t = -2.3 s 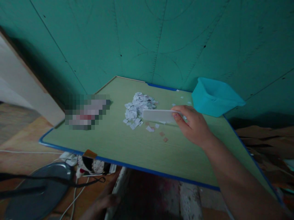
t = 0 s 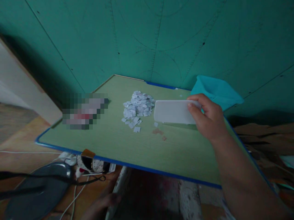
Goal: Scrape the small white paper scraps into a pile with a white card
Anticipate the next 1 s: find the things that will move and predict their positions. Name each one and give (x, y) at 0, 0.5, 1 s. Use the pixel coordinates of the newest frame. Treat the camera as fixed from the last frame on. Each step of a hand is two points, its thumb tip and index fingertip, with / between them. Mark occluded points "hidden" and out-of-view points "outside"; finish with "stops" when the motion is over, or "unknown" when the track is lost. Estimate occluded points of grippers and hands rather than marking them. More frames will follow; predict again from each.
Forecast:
white card: (177, 112) (164, 116) (175, 108)
right hand: (188, 105)/(184, 103) (175, 112)/(172, 109) (187, 104)/(184, 101)

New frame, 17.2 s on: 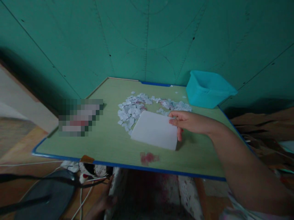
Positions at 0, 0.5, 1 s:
white card: (155, 130) (153, 139) (150, 145)
pink paper scraps: (149, 158) (149, 161) (148, 169)
right hand: (170, 122)/(168, 125) (165, 130)/(166, 134) (162, 135)/(164, 139)

